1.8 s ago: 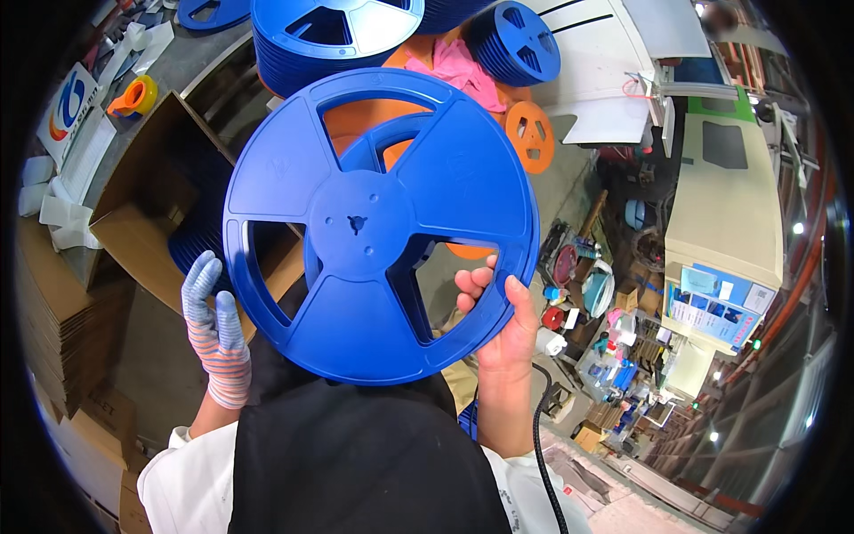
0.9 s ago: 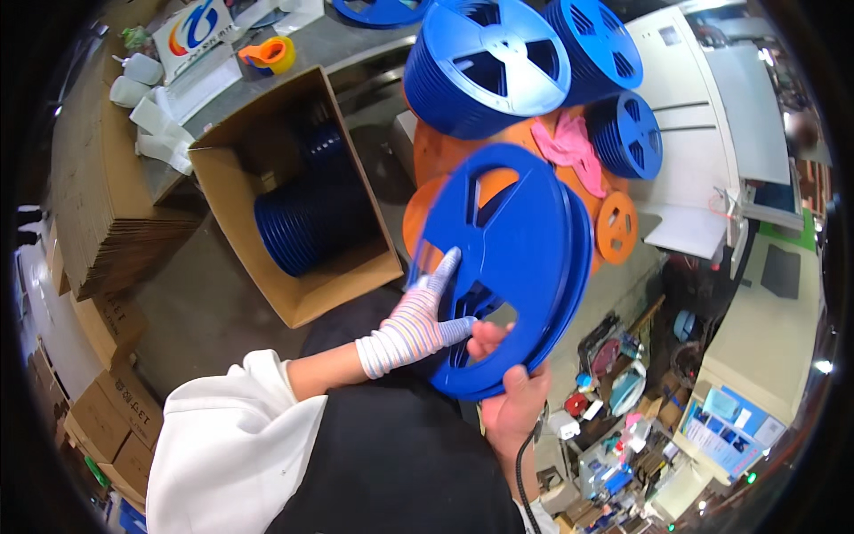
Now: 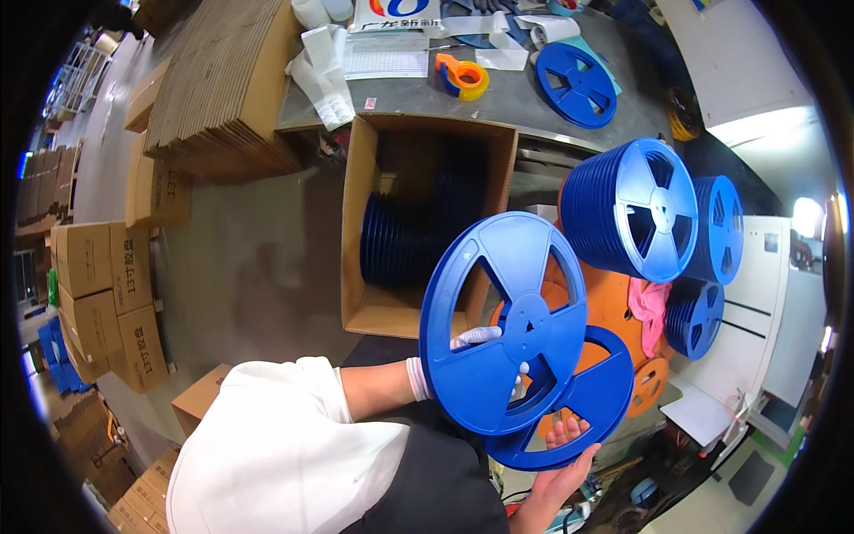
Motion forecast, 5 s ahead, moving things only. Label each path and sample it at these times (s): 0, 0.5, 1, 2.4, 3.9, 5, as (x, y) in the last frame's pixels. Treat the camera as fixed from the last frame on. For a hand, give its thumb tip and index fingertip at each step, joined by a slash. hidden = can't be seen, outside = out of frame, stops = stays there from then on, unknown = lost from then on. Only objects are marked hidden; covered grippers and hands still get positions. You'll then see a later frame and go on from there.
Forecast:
blue plastic reel: (512, 324) (507, 316) (396, 263) hidden hidden hidden
blue plastic reel: (560, 396) (553, 393) (539, 375) (556, 365) (560, 384) (532, 367)
left hand: (496, 329)/(527, 353) (497, 337)/(522, 355) (391, 273)/(413, 281) (533, 446)/(554, 423) (527, 427)/(554, 407) (503, 367)/(540, 393)
right hand: (602, 444)/(585, 422) (604, 431)/(586, 412) (597, 423)/(574, 407) (586, 449)/(571, 418) (591, 451)/(576, 422) (609, 466)/(604, 438)

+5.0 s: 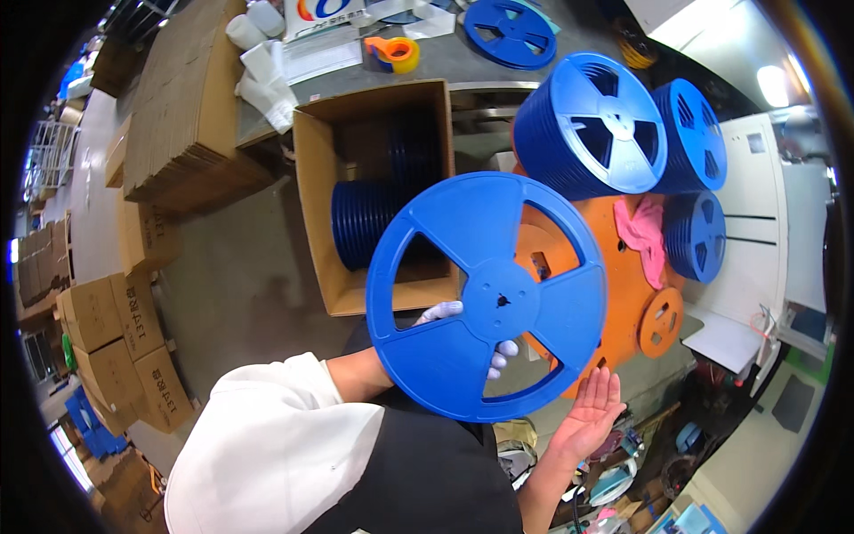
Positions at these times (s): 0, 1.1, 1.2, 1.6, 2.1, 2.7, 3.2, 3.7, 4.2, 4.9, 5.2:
blue plastic reel: (494, 298) (410, 256) (390, 242) (341, 200) (382, 185) hidden hidden hidden hidden hidden hidden
stack of blue plastic reels: (591, 129) (591, 129) (591, 129) (591, 129) (591, 129) (594, 132) (596, 137) (592, 142) (615, 209) (580, 354) (586, 385)
left hand: (460, 302)/(512, 327) (388, 256)/(433, 265) (364, 243)/(407, 250) (340, 202)/(353, 207) (383, 184)/(389, 194) (353, 243)/(352, 249) (353, 272)/(355, 275) (359, 274)/(359, 271) (410, 238)/(412, 228) (434, 255)/(442, 244) (527, 463)/(546, 434)
right hand: (626, 406)/(614, 375) (580, 337)/(560, 320) (573, 328)/(552, 313) (548, 317)/(527, 311) (545, 300)/(530, 295) (560, 176)/(576, 150) (541, 187)/(548, 171) (535, 186)/(545, 174) (655, 250)/(642, 231) (567, 452)/(580, 412) (569, 459)/(578, 413)

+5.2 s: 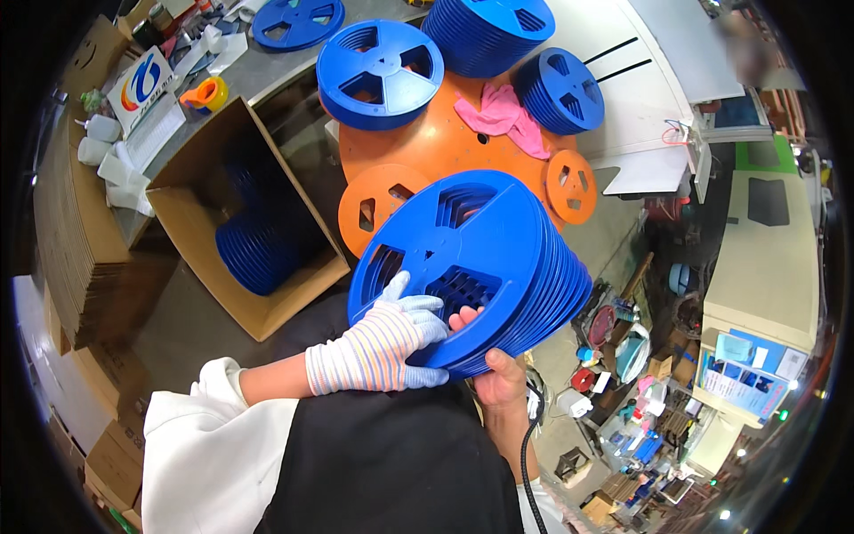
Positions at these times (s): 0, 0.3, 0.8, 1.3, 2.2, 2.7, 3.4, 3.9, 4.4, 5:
stack of blue plastic reels: (464, 274) (474, 280) (468, 268) (497, 309) (501, 292) (507, 303) (491, 293) (479, 291) (488, 302) (479, 292)
blue plastic reel: hidden hidden hidden (376, 214) hidden hidden (400, 210) stops
blue plastic reel: hidden hidden hidden hidden (400, 213) (402, 196) stops
bunch of blue plastic reels: hidden hidden hidden hidden hidden hidden hidden hidden (436, 251) (455, 275)
left hand: (439, 379)/(443, 342) (447, 380)/(443, 342) (427, 360)/(437, 314) (413, 279)/(393, 261) (423, 315)/(414, 276) (421, 280)/(408, 254) (457, 387)/(466, 333) (455, 388)/(463, 328) (436, 347)/(441, 289) (454, 398)/(458, 336)
right hand: (485, 356)/(476, 305) (496, 366)/(484, 301) (490, 353)/(488, 313) (508, 375)/(516, 330) (492, 358)/(504, 312) (515, 377)/(531, 329) (493, 387)/(510, 341) (492, 388)/(510, 342) (511, 397)/(529, 335) (495, 386)/(513, 328)

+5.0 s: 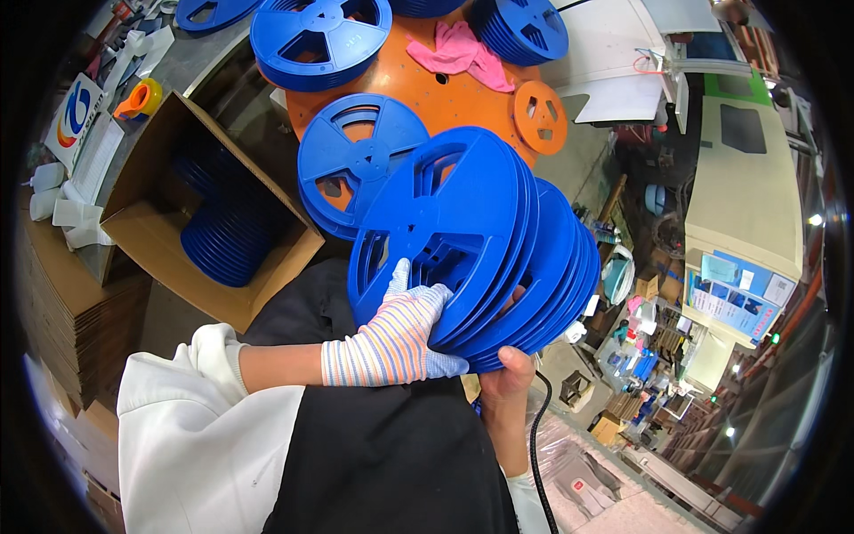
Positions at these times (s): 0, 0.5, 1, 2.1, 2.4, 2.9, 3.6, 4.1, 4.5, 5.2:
stack of blue plastic reels: (471, 254) (474, 256) (474, 253) (483, 259) (446, 202) (505, 268) (489, 240) (397, 230) (387, 228) (325, 232)
blue plastic reel: hidden hidden hidden (469, 247) (432, 190) (371, 97) (371, 97) (371, 97) (371, 97) hidden
bunch of blue plastic reels: (440, 238) (438, 235) (438, 229) (351, 194) (288, 221) (314, 212) (356, 215) (384, 230) hidden hidden
left hand: (463, 369)/(454, 301) (449, 356)/(441, 283) (448, 350)/(437, 274) (374, 282)/(361, 234) (317, 277)/(301, 235) (333, 272)/(319, 230) (365, 286)/(366, 244) (424, 325)/(415, 286) (319, 291)/(307, 262) (242, 332)/(228, 300)
right hand: (504, 352)/(510, 283) (501, 360)/(506, 291) (513, 356)/(515, 289) (502, 303)/(511, 272) (492, 226)/(491, 205) (561, 298)/(540, 267) (573, 322)/(542, 282) (425, 275)/(433, 250) (466, 253)/(458, 235) (479, 267)/(451, 228)

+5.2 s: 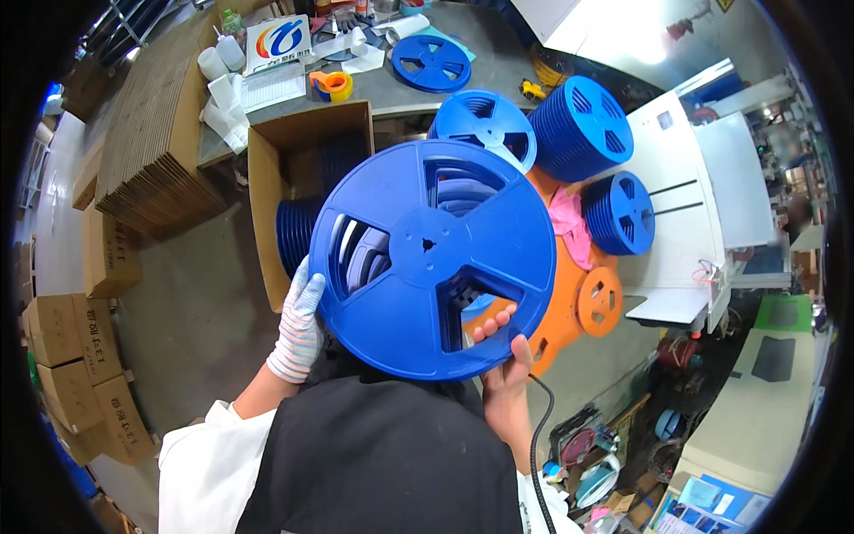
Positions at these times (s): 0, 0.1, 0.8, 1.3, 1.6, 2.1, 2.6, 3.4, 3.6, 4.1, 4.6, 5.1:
stack of blue plastic reels: (432, 256) (429, 255) (412, 212) (418, 209) (426, 216) (430, 221) (443, 241) (455, 236) (446, 233) (448, 232) (422, 218) (454, 265)
small bunch of blue plastic reels: hidden hidden hidden hidden hidden (352, 174) (343, 156) (258, 139) (256, 142) (261, 138) (367, 202) (340, 162)
left hand: (316, 275)/(318, 253) (313, 273)/(314, 252) (287, 191)/(300, 181) (315, 186)/(326, 176) (331, 192)/(340, 178) (344, 198)/(366, 189) (318, 166)/(361, 164) (226, 158)/(275, 151) (228, 159)/(277, 153) (260, 158)/(291, 152) (369, 215)/(386, 194) (312, 176)/(366, 189)
right hand: (516, 340)/(509, 309) (514, 348)/(507, 316) (485, 296)/(481, 269) (493, 276)/(482, 259) (496, 280)/(488, 265) (465, 246)/(460, 244) (486, 275)/(483, 262) (525, 329)/(517, 300) (524, 328)/(513, 297) (533, 317)/(519, 289) (436, 256)/(442, 248) (514, 295)/(502, 286)

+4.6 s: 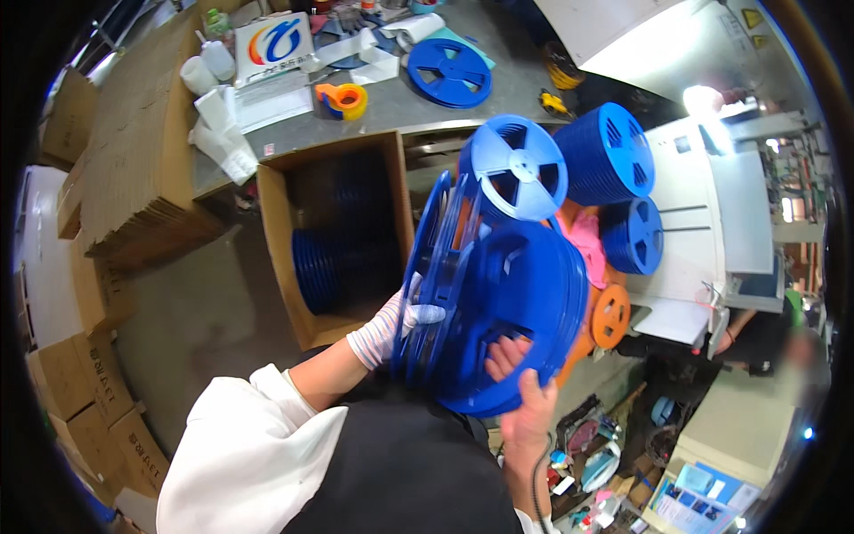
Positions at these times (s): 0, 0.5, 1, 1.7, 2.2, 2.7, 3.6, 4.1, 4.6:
stack of blue plastic reels: (504, 318) (513, 334) (523, 330) (449, 343) (486, 344) (501, 341) (526, 327) (521, 322) (512, 314)
small bunch of blue plastic reels: (435, 287) (418, 263) (386, 248) (304, 246) (310, 256) (315, 251) (324, 244) (331, 248) (344, 260)
left hand: (447, 311)/(449, 271) (392, 287)/(448, 291) (350, 269)/(420, 279) (282, 254)/(326, 240) (291, 257)/(332, 251) unknown
right hand: (528, 367)/(520, 342) (572, 369)/(556, 352) (588, 378)/(569, 355) (510, 356)/(487, 340) (542, 378)/(528, 359) (562, 369)/(544, 350) (579, 391)/(572, 366) (589, 399)/(580, 372) (588, 393)/(572, 363)

